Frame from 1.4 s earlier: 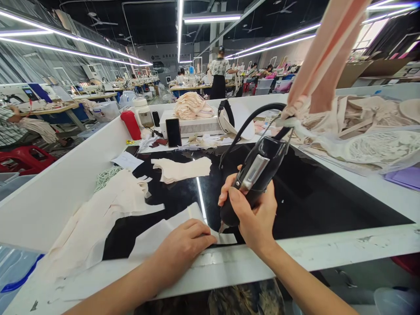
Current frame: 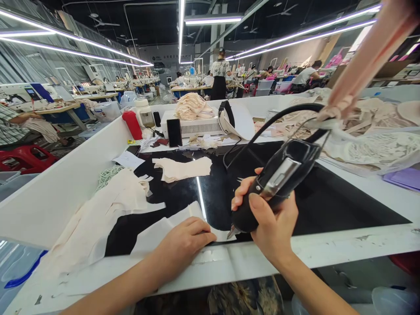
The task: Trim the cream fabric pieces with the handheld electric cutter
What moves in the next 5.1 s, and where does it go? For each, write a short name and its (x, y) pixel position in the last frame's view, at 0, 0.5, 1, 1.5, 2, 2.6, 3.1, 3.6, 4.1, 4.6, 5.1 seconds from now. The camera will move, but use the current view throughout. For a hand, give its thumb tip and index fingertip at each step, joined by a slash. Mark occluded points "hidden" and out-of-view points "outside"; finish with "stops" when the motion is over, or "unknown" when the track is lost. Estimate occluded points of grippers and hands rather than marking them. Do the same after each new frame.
black handheld electric cutter: (277, 182) (275, 184) (270, 165) (256, 167) (248, 167) (251, 166) (244, 168) (245, 173) (242, 176) (253, 175) (254, 171)
cream fabric piece: (175, 227) (174, 228) (195, 232) (195, 240) (193, 240) (192, 241) (192, 241) (192, 242) (193, 242) (192, 246) (191, 234)
left hand: (210, 239)/(217, 241) (209, 236)/(215, 239) (196, 233)/(204, 235) (210, 228)/(220, 209) (211, 232)/(216, 212) (206, 232)/(214, 217) (208, 232)/(213, 218) (207, 233)/(217, 215) (207, 233)/(219, 211) (195, 233)/(205, 234) (187, 209)/(199, 207)
right hand: (243, 191)/(256, 177) (243, 190)/(255, 183) (247, 167)/(260, 168) (234, 172)/(246, 169) (226, 173)/(239, 167) (227, 170)/(240, 165) (223, 172)/(235, 170) (223, 179)/(234, 172) (221, 182)/(231, 174) (226, 182)/(240, 173) (231, 179)/(239, 172)

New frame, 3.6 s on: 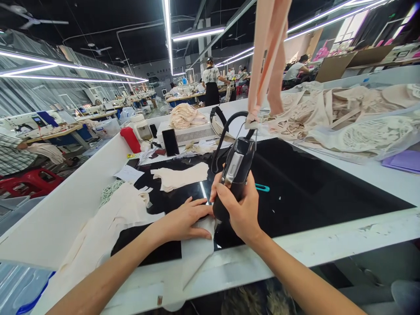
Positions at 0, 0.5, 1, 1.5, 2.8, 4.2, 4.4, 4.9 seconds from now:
black handheld electric cutter: (235, 175) (233, 179) (241, 177) (242, 173) (237, 164) (222, 163) (222, 164) (230, 163)
cream fabric piece: (196, 250) (197, 249) (196, 254) (194, 242) (202, 253) (204, 250) (202, 250) (199, 247)
left hand: (210, 239)/(219, 220) (210, 239)/(220, 215) (198, 241)/(208, 240) (188, 217)/(200, 213) (196, 226)/(205, 225) (196, 229)/(205, 227) (196, 228)/(204, 228) (199, 227)/(205, 226)
right hand: (215, 183)/(225, 176) (213, 187)/(223, 177) (217, 186)/(230, 176) (221, 183)/(230, 175) (215, 172)/(228, 158) (201, 174)/(215, 161) (200, 175)/(216, 163) (209, 174)/(222, 162)

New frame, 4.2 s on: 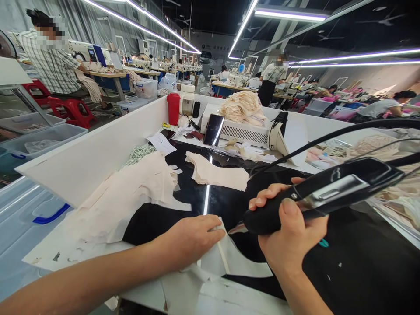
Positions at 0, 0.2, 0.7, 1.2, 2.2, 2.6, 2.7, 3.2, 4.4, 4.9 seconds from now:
black handheld electric cutter: (322, 194) (322, 196) (354, 207) (350, 212) (366, 225) (378, 227) (411, 235) outside (374, 231) (397, 216)
cream fabric piece: (213, 260) (212, 259) (214, 258) (213, 255) (211, 255) (211, 256) (213, 255) (203, 246) (203, 247) (204, 256)
left hand: (211, 232)/(221, 236) (212, 233)/(220, 237) (219, 235)/(225, 237) (215, 243)/(222, 245) (210, 243)/(223, 248) (207, 241)/(222, 246) (208, 240)/(223, 245) (225, 261)/(235, 260) (230, 265)/(237, 261) (227, 242)/(221, 236)
right hand: (278, 193)/(295, 182) (275, 193)/(293, 184) (291, 199)/(307, 189) (276, 200)/(293, 197) (284, 209)/(298, 203) (290, 209)/(305, 205) (305, 215)/(321, 205) (315, 235)/(334, 232) (287, 211)/(303, 211) (322, 230)/(313, 202)

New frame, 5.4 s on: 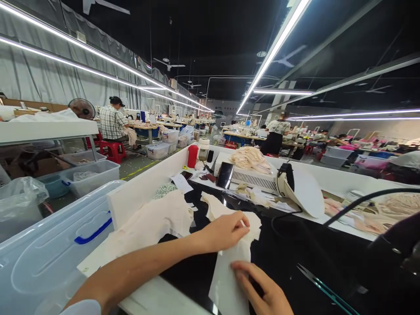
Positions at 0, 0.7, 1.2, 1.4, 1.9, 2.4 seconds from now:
cream fabric piece: (231, 270) (234, 218) (227, 216) (226, 213) (231, 216) (231, 216)
left hand: (246, 230)/(248, 230) (219, 202)/(222, 200) (216, 207)/(217, 198) (206, 203)/(209, 198) (173, 202)/(170, 200) (175, 200)/(173, 195)

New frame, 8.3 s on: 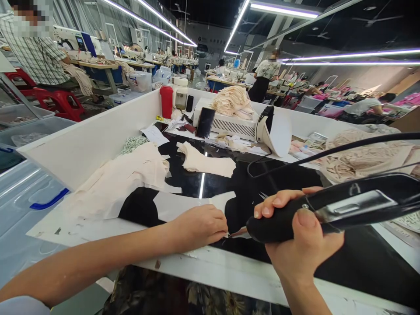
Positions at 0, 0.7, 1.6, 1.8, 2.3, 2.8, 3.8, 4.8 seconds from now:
black handheld electric cutter: (338, 209) (331, 209) (328, 208) (327, 207) (328, 206) (327, 202) (317, 202) (329, 189)
cream fabric piece: (194, 209) (193, 208) (194, 209) (194, 209) (194, 208) (191, 207) (191, 207) (189, 219)
left hand: (227, 234)/(225, 237) (228, 230)/(222, 231) (219, 230)/(223, 236) (220, 230)/(224, 236) (219, 229)/(223, 236) (220, 230)/(222, 236) (219, 230)/(223, 235) (225, 231)/(228, 231)
right hand: (292, 203)/(306, 195) (282, 203)/(300, 194) (284, 201)/(300, 193) (283, 201)/(300, 193) (284, 201)/(299, 193) (284, 195)/(300, 190) (272, 193)/(292, 189) (289, 180)/(311, 185)

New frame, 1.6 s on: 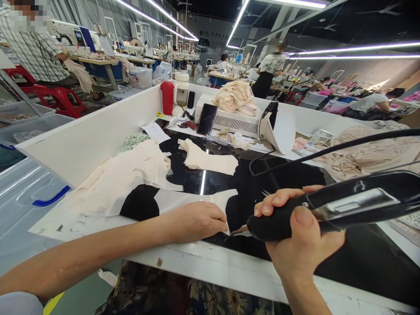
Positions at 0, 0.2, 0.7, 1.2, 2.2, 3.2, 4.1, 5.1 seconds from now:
black handheld electric cutter: (338, 207) (337, 207) (338, 205) (337, 201) (325, 200) (337, 187) (331, 187) (333, 188)
cream fabric piece: (196, 207) (196, 206) (195, 206) (193, 205) (193, 205) (191, 217) (184, 216) (184, 216)
left hand: (221, 228)/(225, 234) (222, 227)/(226, 234) (221, 227)/(225, 233) (222, 228)/(224, 234) (221, 227)/(225, 233) (228, 229)/(230, 229) (230, 223)/(235, 222) (230, 222)/(235, 223)
right hand: (291, 200)/(307, 192) (289, 200)/(307, 192) (290, 199)/(306, 192) (290, 193)/(306, 188) (277, 191)/(298, 187) (295, 178)/(318, 183) (289, 178)/(308, 182) (290, 179)/(310, 183)

